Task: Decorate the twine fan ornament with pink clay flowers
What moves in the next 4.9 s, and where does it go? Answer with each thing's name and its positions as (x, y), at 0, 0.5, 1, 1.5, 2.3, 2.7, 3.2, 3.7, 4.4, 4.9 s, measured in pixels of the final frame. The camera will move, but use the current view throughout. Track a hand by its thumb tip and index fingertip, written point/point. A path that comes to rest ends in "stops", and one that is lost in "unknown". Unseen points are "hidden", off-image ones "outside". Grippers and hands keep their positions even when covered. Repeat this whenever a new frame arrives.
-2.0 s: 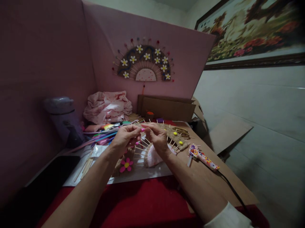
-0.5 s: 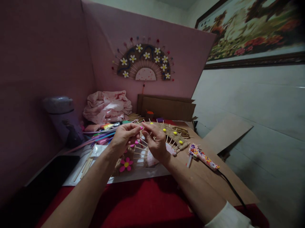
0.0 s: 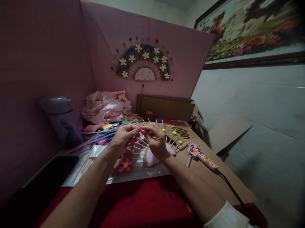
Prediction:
pink clay petal: (142, 129) (141, 130) (142, 131) (141, 129) (141, 130) (136, 126) (131, 122) (131, 129) (134, 127) (131, 128)
left hand: (142, 127)/(138, 134) (141, 127)/(138, 134) (142, 128)/(138, 135) (141, 127)/(138, 135) (142, 128)/(138, 134) (138, 125)/(136, 128) (132, 122)/(130, 122) (133, 127)/(131, 126) (136, 126)/(132, 127) (132, 126)/(130, 125)
right hand: (142, 131)/(139, 129) (143, 130)/(140, 129) (142, 131)/(140, 129) (142, 131)/(141, 127) (143, 129)/(142, 129) (144, 129)/(143, 129) (140, 137)/(141, 139) (141, 135)/(142, 137) (135, 128)/(135, 129) (131, 129)/(131, 129)

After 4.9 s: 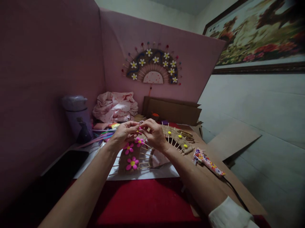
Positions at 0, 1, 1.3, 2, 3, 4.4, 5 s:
left hand: (141, 126)/(139, 126) (134, 130)/(131, 133) (133, 133)/(134, 134) (132, 134)/(134, 134) (132, 134)/(134, 134) (133, 134)/(134, 133) (136, 120)/(135, 124)
right hand: (140, 129)/(139, 129) (142, 130)/(140, 131) (142, 131)/(140, 132) (144, 131)/(141, 132) (149, 134)/(142, 133) (148, 137)/(142, 134) (155, 135)/(149, 131)

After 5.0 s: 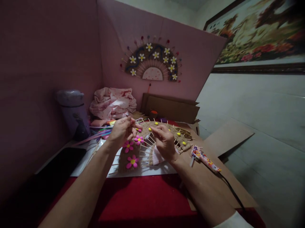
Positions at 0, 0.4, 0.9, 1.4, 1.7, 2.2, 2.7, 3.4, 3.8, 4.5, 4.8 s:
pink clay petal: hidden (137, 125) (141, 128) (143, 127) (140, 124) (140, 125) (140, 126) (144, 128) (152, 135) stops
left hand: (136, 116)/(135, 121) (139, 123)/(142, 123) (143, 127)/(142, 125) (145, 128)/(144, 124) (142, 122)/(143, 127) (142, 123)/(143, 125) (142, 123)/(144, 124) (146, 129)/(145, 126) (156, 133)/(150, 139) stops
right hand: (154, 132)/(149, 128) (156, 137)/(150, 132) (156, 139)/(149, 133) (156, 138)/(150, 132) (157, 139)/(150, 133) (156, 139)/(150, 133) (157, 138)/(150, 133) (156, 138)/(151, 132) (153, 140)/(151, 134) stops

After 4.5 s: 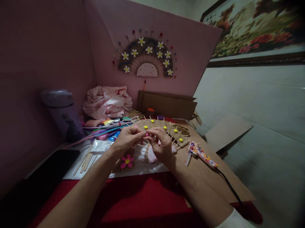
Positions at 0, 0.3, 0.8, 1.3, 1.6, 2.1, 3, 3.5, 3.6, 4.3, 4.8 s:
pink clay petal: (147, 134) (147, 135) (146, 134) (146, 134) (146, 135) (146, 134) (145, 134) (137, 123) (136, 122) (134, 126) (134, 126)
left hand: (149, 132)/(144, 139) (149, 132)/(144, 139) (148, 132)/(143, 139) (149, 133)/(144, 138) (148, 133)/(143, 138) (148, 131)/(142, 138) (145, 129)/(142, 135) (119, 117)/(116, 121) (122, 119)/(119, 124) (128, 129)/(128, 128) (128, 135)/(131, 129)
right hand: (147, 137)/(146, 134) (147, 137)/(145, 134) (148, 136)/(145, 136) (147, 137)/(145, 135) (147, 138)/(145, 135) (148, 137)/(146, 136) (147, 137)/(145, 135) (139, 124)/(138, 124) (137, 123)/(136, 123) (133, 125)/(131, 125) (134, 125)/(131, 125)

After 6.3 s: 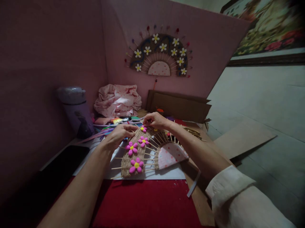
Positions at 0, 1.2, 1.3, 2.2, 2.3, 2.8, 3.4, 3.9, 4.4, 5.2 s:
floral-patterned hot glue gun: (215, 163) (215, 163) (215, 163) (215, 163) (215, 163) (215, 163) (215, 163) (215, 163) (215, 163) (213, 157)
right hand: (144, 126)/(143, 126) (151, 126)/(143, 127) (152, 127)/(142, 127) (152, 128)/(142, 128) (153, 128)/(142, 127) (151, 126)/(141, 126) (155, 126)/(144, 124) (179, 130)/(174, 128) (221, 150)/(216, 152) (212, 163)/(210, 159)

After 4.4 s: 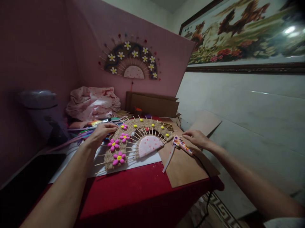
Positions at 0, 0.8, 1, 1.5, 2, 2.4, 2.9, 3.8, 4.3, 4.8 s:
floral-patterned hot glue gun: (182, 145) (180, 141) (180, 142) (186, 122) (142, 121) (126, 124) (124, 121) stops
left hand: (120, 130)/(119, 129) (119, 131)/(119, 128) (119, 131)/(119, 128) (117, 132)/(118, 129) (118, 130)/(118, 130) (117, 130)/(116, 132) stops
right hand: (183, 135)/(182, 138) (179, 146)/(178, 144) (182, 146)/(181, 143) (182, 128)/(184, 130) (138, 125)/(145, 131) (124, 129)/(132, 133) (122, 125)/(128, 130) stops

